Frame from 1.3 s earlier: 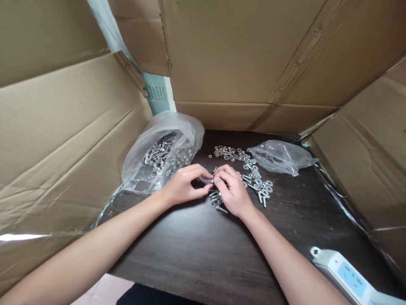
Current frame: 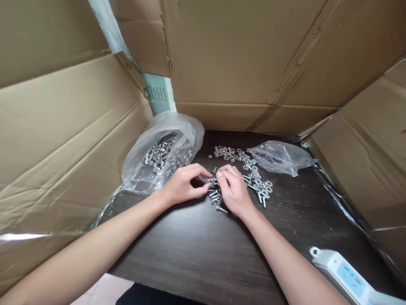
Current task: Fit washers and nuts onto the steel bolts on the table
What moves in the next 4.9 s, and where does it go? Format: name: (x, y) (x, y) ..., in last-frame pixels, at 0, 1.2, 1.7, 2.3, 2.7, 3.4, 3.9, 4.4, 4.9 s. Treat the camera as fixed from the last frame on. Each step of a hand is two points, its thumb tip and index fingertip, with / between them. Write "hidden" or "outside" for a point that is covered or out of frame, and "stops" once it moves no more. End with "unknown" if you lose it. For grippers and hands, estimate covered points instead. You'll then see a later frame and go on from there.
steel bolt with washers and nut: (212, 180) (211, 178) (212, 181) (211, 180) (211, 180) (203, 174) (207, 175) (210, 181) (211, 183)
right hand: (218, 174)/(218, 184) (223, 176)/(213, 177) (220, 176)/(214, 178) (220, 179)/(211, 177) (222, 180)/(212, 177) (219, 184)/(207, 170) (221, 181)/(211, 171) (215, 177)/(213, 182) (216, 177)/(214, 186)

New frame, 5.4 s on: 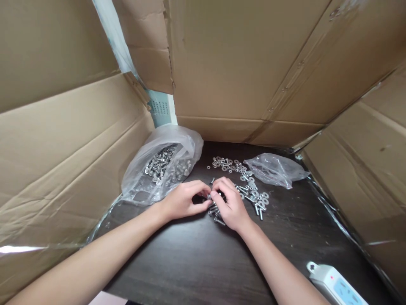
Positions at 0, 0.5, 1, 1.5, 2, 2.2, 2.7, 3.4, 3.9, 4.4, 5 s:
steel bolt with washers and nut: (209, 197) (209, 195) (208, 196) (210, 195) (208, 194) (209, 191) (209, 187) (209, 190) stops
left hand: (210, 201)/(211, 196) (209, 199)/(210, 194) (207, 199)/(208, 195) (208, 200)/(216, 190) (208, 199)/(207, 198) (209, 196)/(210, 192) (207, 192)/(213, 184) (208, 194)/(210, 191) stops

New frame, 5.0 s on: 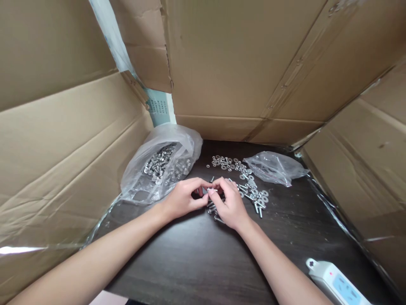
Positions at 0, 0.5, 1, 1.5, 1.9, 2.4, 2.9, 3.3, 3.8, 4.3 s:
right hand: (211, 187)/(213, 195) (212, 186)/(215, 196) (213, 189)/(213, 194) (213, 188)/(210, 189) (215, 186)/(212, 195) (215, 187)/(213, 195) (217, 184)/(214, 197) (218, 184)/(217, 196) (217, 184)/(215, 193) (218, 186)/(221, 173)

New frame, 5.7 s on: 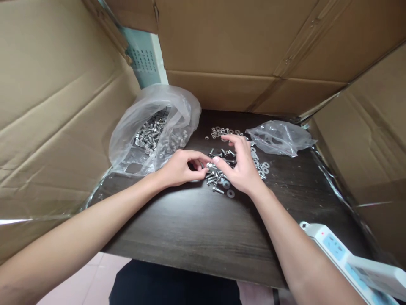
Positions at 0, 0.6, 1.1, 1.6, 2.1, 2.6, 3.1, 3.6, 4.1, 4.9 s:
steel bolt with washers and nut: (209, 166) (208, 161) (206, 160) (206, 160) (210, 158) (208, 155) (207, 159) (206, 160) (209, 159) (210, 159)
left hand: (206, 170)/(213, 164) (205, 166)/(211, 160) (204, 165)/(211, 160) (205, 164)/(210, 158) (205, 164)/(210, 157) (204, 162)/(208, 155) (204, 164)/(210, 158) stops
right hand: (211, 161)/(217, 140) (212, 158)/(209, 164) (212, 156)/(208, 165) (210, 158)/(208, 162) stops

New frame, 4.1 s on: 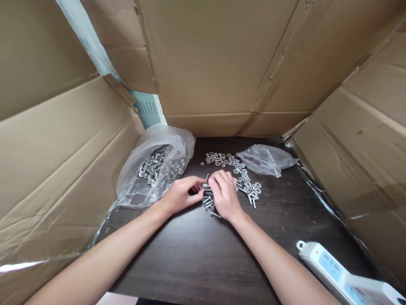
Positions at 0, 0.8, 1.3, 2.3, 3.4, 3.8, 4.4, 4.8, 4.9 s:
left hand: (203, 190)/(207, 184) (203, 190)/(208, 184) (205, 190)/(209, 183) (205, 190)/(209, 184) (204, 189)/(206, 184) (205, 190)/(204, 186) (208, 195)/(207, 186) (175, 167)/(169, 169) (164, 161)/(155, 165)
right hand: (209, 180)/(207, 187) (209, 184)/(208, 189) (208, 185)/(207, 188) (209, 184)/(209, 191) (209, 186)/(208, 189) (209, 183)/(207, 192) (209, 184)/(207, 194) (230, 174)/(228, 185) (231, 174)/(233, 188)

